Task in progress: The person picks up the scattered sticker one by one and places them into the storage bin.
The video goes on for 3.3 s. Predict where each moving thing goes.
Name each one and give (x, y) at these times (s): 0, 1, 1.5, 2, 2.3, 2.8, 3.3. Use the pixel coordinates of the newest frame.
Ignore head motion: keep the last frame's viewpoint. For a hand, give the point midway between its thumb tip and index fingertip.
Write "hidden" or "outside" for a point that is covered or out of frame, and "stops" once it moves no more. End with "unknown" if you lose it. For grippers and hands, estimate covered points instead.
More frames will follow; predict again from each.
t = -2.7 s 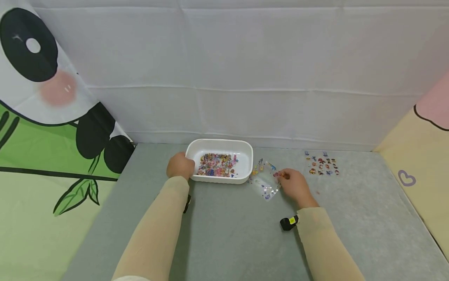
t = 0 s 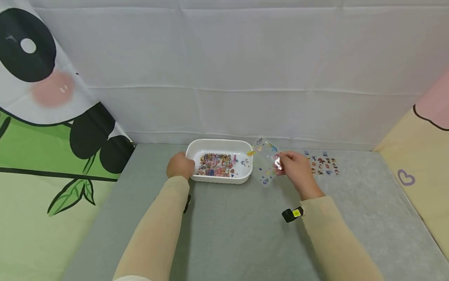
clear sticker sheet with small pastel stickers: (262, 162) (239, 159) (231, 160) (227, 155) (223, 159) (224, 161) (221, 165)
right hand: (270, 156) (249, 150) (240, 150) (236, 146) (232, 151) stops

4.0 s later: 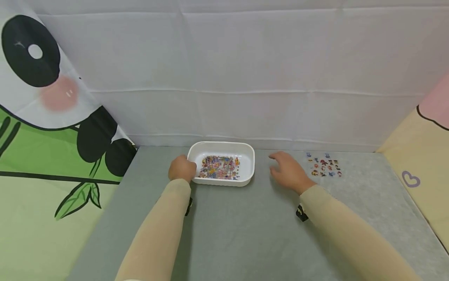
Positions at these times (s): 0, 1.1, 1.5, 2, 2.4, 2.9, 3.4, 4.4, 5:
clear sticker sheet with red and blue cartoon stickers: (325, 165) (325, 165) (325, 165) (325, 165) (322, 167) (320, 167) (322, 168) (319, 170) (316, 171)
right hand: (264, 161) (312, 160) (316, 159) (317, 160) (316, 159) (318, 160) (322, 164) (323, 164) (321, 161)

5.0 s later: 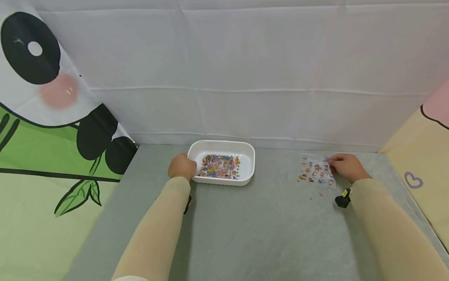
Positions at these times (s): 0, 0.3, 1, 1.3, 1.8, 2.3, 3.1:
clear sticker sheet with red and blue cartoon stickers: (316, 171) (315, 171) (310, 166) (302, 163) (287, 163) (264, 161) (241, 161)
right hand: (321, 161) (319, 161) (314, 156) (306, 155) (295, 154) (273, 153) (249, 153)

